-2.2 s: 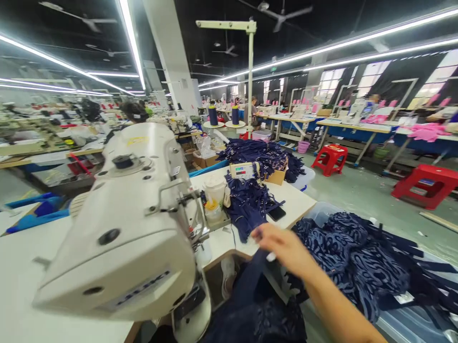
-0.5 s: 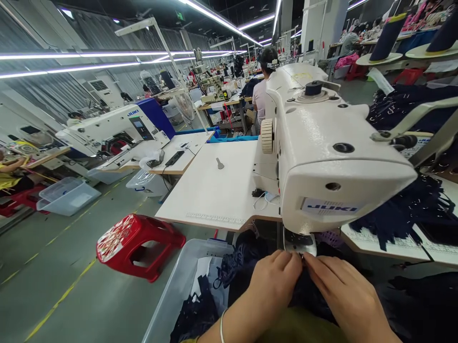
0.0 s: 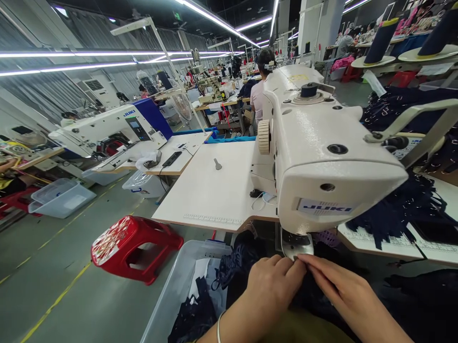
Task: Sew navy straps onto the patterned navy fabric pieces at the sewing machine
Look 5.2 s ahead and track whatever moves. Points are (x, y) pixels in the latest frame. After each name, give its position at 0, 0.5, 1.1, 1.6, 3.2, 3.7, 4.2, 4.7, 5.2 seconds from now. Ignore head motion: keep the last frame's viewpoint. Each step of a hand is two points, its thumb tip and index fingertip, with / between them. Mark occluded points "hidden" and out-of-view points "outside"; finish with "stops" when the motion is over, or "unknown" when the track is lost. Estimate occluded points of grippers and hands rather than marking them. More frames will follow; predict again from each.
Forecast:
patterned navy fabric piece: (311, 297) (315, 299) (313, 296) (319, 308) (326, 310) (307, 281) (319, 284) stops
navy strap: (304, 264) (312, 259) (304, 271) (309, 270) (343, 298) (319, 243) (306, 243) hidden hidden
left hand: (301, 270)/(302, 270) (305, 274)/(304, 272) (292, 273)/(293, 272) (307, 287)/(309, 284) (313, 293)/(311, 283) (290, 251)/(297, 243) (298, 271)/(310, 260) (309, 265)/(305, 244) (309, 263)/(306, 239)
right hand: (314, 270)/(301, 255) (321, 267)/(310, 253) (312, 271)/(310, 280) (309, 273)/(300, 272) unknown

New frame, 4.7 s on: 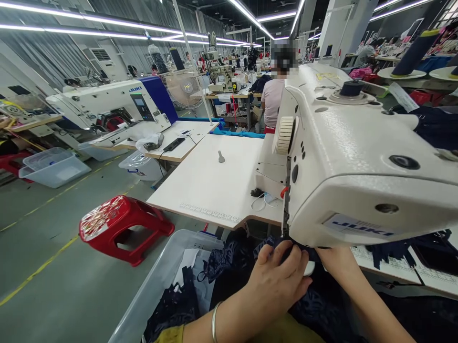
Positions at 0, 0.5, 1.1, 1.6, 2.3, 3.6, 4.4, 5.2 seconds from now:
patterned navy fabric piece: (321, 300) (320, 297) (321, 303) (317, 313) (323, 324) (321, 300) (323, 299) (322, 286)
navy strap: hidden hidden (311, 253) (324, 266) (349, 299) (311, 255) hidden hidden
left hand: (309, 278)/(308, 254) (310, 276)/(309, 250) (306, 284)/(315, 271) (315, 285)/(313, 282) (311, 293)/(318, 286) (304, 279)/(309, 264) (310, 277)/(309, 252) (309, 275)/(304, 251)
right hand: (308, 231)/(303, 231) (305, 226)/(302, 237) (312, 256)/(315, 264) (321, 277)/(318, 283) (323, 295)/(328, 307) (309, 236)/(301, 233) (305, 227)/(303, 230) (304, 232)/(300, 236)

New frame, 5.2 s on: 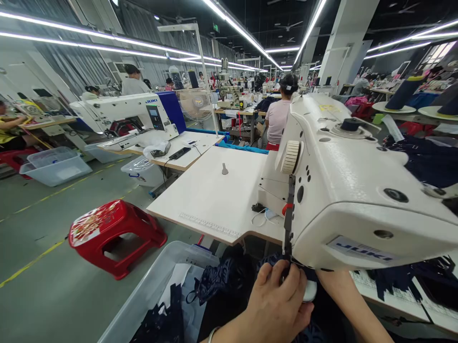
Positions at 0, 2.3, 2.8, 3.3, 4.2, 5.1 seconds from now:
patterned navy fabric piece: (326, 314) hidden (277, 295) (318, 338) (317, 323) (317, 326)
left hand: (312, 301)/(306, 273) (274, 285)/(278, 279) (266, 272)/(270, 278) (320, 328)/outside (296, 300)/(306, 280) (296, 299)/(304, 277)

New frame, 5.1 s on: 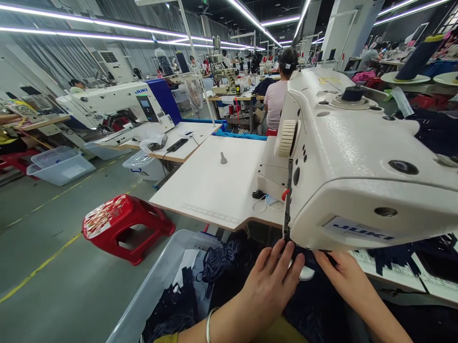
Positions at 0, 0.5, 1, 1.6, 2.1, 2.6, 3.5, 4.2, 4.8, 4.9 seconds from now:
patterned navy fabric piece: (315, 300) (314, 298) (309, 299) (308, 313) (289, 293) (313, 297) (314, 293) (317, 288) (306, 291) (305, 298)
navy strap: hidden hidden hidden hidden hidden hidden hidden (400, 244) (375, 272) (353, 270)
left hand: (295, 277)/(303, 257) (296, 278)/(297, 255) (298, 277)/(302, 257) (296, 298)/(306, 291) (257, 259)/(264, 254) (298, 295)/(307, 268) (291, 280)/(299, 258) (285, 267)/(304, 257) (287, 281)/(290, 275) (293, 293)/(297, 274)
right hand: (314, 251)/(307, 249) (314, 250)/(309, 242) (313, 274)/(309, 273) (334, 310)/(321, 314) (311, 256)/(305, 258) (316, 249)/(313, 248) (316, 244)/(313, 245) (395, 234)/(399, 238) (371, 285)/(362, 298) (339, 278)/(331, 293)

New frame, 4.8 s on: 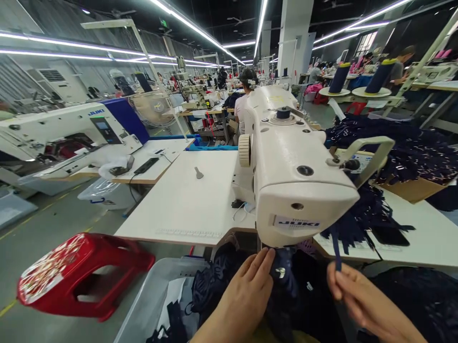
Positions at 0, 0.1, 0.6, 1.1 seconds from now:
navy strap: (337, 255) (320, 258) (292, 252) (284, 255)
left hand: (269, 286)/(272, 279) (276, 296)/(277, 276) (276, 290)/(286, 276) (280, 293)/(289, 275)
right hand: (335, 268)/(332, 282) (309, 269)/(307, 286) (292, 244)/(299, 251) (288, 246)/(294, 253)

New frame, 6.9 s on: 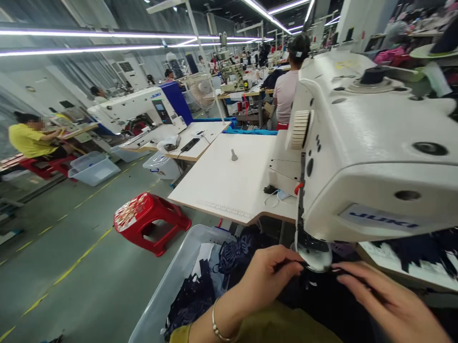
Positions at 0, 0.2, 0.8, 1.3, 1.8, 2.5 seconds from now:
patterned navy fabric piece: (318, 295) (316, 304) (314, 305) (324, 311) (330, 315) (336, 306)
navy strap: (311, 269) (322, 268) (315, 271) (323, 277) (334, 281) (332, 282)
left hand: (301, 267)/(305, 266) (319, 278)/(323, 266) (306, 270)/(311, 274) (315, 280)/(321, 282) (320, 295)/(333, 296) (325, 295)/(317, 285)
right hand: (347, 281)/(339, 270) (328, 276)/(322, 270) (325, 282)/(318, 278) (327, 280)/(320, 281) (339, 277)/(331, 278) (357, 277)/(352, 274)

